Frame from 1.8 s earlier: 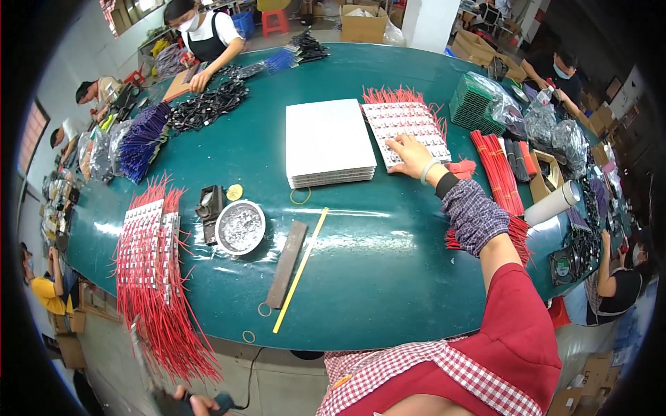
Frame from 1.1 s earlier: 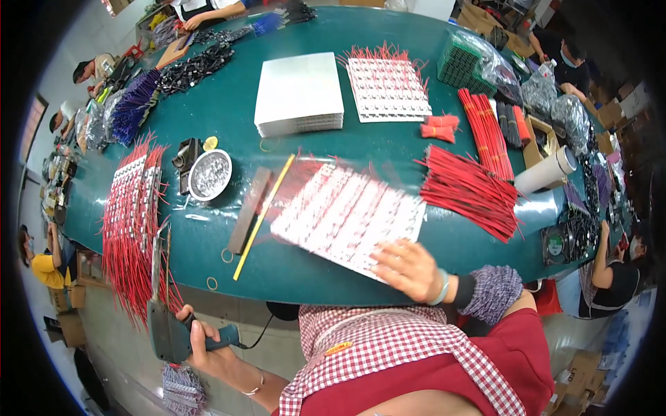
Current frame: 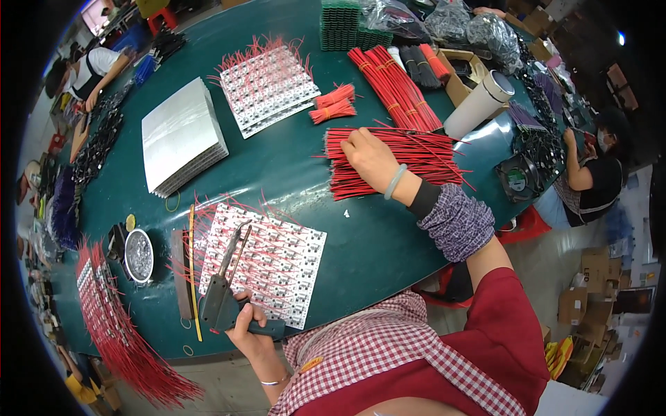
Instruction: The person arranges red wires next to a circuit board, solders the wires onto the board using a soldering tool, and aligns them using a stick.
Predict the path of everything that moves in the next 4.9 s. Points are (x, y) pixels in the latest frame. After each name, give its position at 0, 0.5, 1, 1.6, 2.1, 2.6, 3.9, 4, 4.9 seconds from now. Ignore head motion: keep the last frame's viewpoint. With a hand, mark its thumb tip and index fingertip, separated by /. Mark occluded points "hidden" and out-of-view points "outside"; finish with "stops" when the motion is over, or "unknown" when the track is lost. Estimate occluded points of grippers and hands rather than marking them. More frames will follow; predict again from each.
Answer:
dark green soldering gun: (219, 302) (215, 300) (212, 312) (217, 302) (222, 302) (226, 306) (285, 303) stops
small bunch of red wires: (401, 149) (370, 74) (333, 84) (408, 171) (348, 130) (445, 205) (403, 239) stops
left hand: (245, 305)/(237, 293) (239, 304)/(233, 292) (238, 313)/(229, 300) (244, 307)/(235, 293) (249, 309)/(232, 292) (254, 315)/(234, 294) (300, 314)/(292, 310) stops
right hand: (352, 154)/(348, 149) (365, 86)/(359, 77) (338, 172)/(340, 161) (343, 201)/(340, 188) (357, 197)/(358, 188) (357, 221)/(356, 213) (345, 250)/(335, 239) stops

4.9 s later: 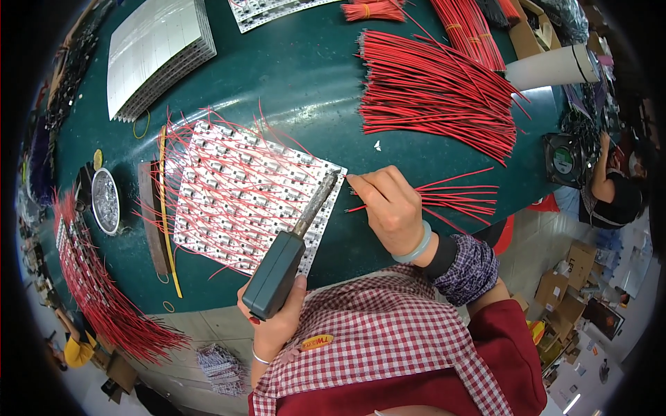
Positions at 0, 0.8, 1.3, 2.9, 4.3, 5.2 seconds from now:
dark green soldering gun: (281, 259) (293, 258) (289, 263) (279, 276) (289, 280) (287, 281)
small bunch of red wires: (444, 198) (445, 197) (445, 197) (440, 207) (435, 208) (434, 210)
left hand: (299, 277)/(288, 267) (303, 276)/(297, 266) (300, 281)/(292, 271) (295, 287)/(284, 275) (298, 294)/(291, 287) (296, 293)/(290, 287)
right hand: (367, 193)/(355, 176) (364, 193)/(352, 179) (363, 192)/(352, 179) (365, 206)/(348, 188) (355, 206)/(349, 192) (355, 205)/(348, 191)

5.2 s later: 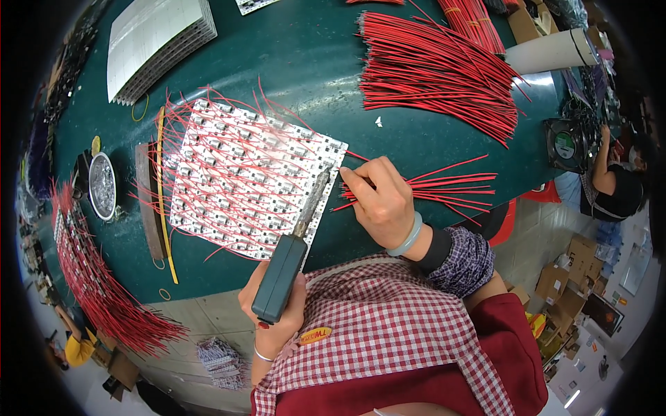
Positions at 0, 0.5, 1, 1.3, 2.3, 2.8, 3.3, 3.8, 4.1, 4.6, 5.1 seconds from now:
dark green soldering gun: (285, 263) (290, 260) (294, 255) (289, 258) (291, 257) (267, 261) (264, 263) (275, 268) (278, 268) (287, 266) (282, 270)
left hand: (295, 277)/(288, 269) (298, 273)/(291, 265) (301, 270)/(295, 264) (299, 271)/(293, 265) (299, 273)/(293, 266) (292, 275)/(273, 253) (287, 276)/(268, 255) (294, 276)/(282, 270) (293, 278)/(284, 269) (295, 280)/(287, 272) (293, 284)/(287, 275)
right hand: (355, 184)/(348, 169) (356, 183)/(347, 169) (357, 183)/(349, 168) (357, 184)/(349, 169) (355, 185)/(348, 169) (354, 182)/(345, 166) (363, 188)/(339, 159) (354, 192)/(344, 182) stops

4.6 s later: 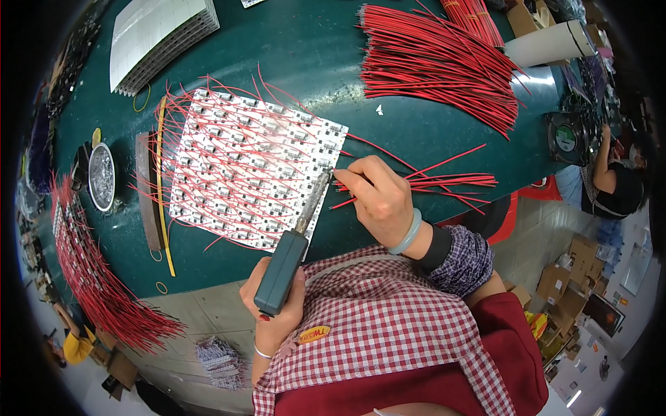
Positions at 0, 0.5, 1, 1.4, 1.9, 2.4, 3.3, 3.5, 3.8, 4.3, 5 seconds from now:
dark green soldering gun: (286, 258) (281, 263) (285, 264) (288, 263) (278, 270) (272, 274) (285, 273) (285, 274) (283, 273) (280, 276) (286, 276)
left hand: (294, 273)/(286, 264) (293, 277)/(286, 267) (296, 276)/(288, 266) (295, 276)/(289, 271) (294, 279)/(284, 268) (289, 281)/(278, 271) (293, 284)/(285, 278) (295, 285)/(287, 279) (294, 286)/(285, 279) stops
right hand: (354, 183)/(343, 172) (355, 183)/(343, 172) (353, 185)/(343, 173) (348, 189)/(341, 174) (350, 188)/(341, 171) (356, 195)/(337, 173) (345, 202)/(338, 188) stops

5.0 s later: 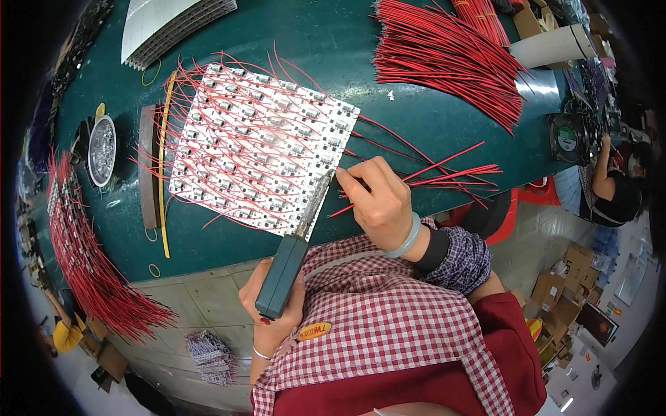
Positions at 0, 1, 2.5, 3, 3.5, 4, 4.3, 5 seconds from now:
dark green soldering gun: (287, 261) (260, 258) (259, 259) (255, 254) (256, 255) (255, 263) (259, 259) (269, 265)
small bunch of red wires: (435, 178) (518, 154) (491, 43) (585, 139) (531, 29) (534, 121) (436, 202) (429, 199)
left hand: (295, 278)/(287, 265) (284, 271)/(267, 249) (286, 272)/(265, 252) (281, 265)/(259, 246) (282, 266)/(260, 246) (280, 273)/(256, 254) (284, 274)/(260, 252) (293, 285)/(278, 261)
right hand: (352, 190)/(345, 171) (526, 105)/(506, 79) (424, 120)/(423, 111) unknown

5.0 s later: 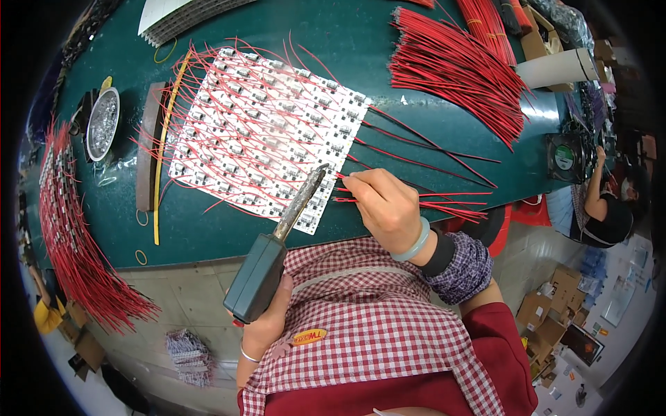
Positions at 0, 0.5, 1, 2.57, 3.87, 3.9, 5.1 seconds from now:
dark green soldering gun: (262, 262) (263, 263) (263, 264) (279, 261) (279, 270) (278, 270) (280, 278)
right hand: (358, 190)/(349, 179) (359, 190)/(355, 176) (359, 193)/(354, 179) (356, 195)/(346, 176) (354, 195)/(345, 176) (355, 195)/(345, 176) (351, 209)/(342, 193)

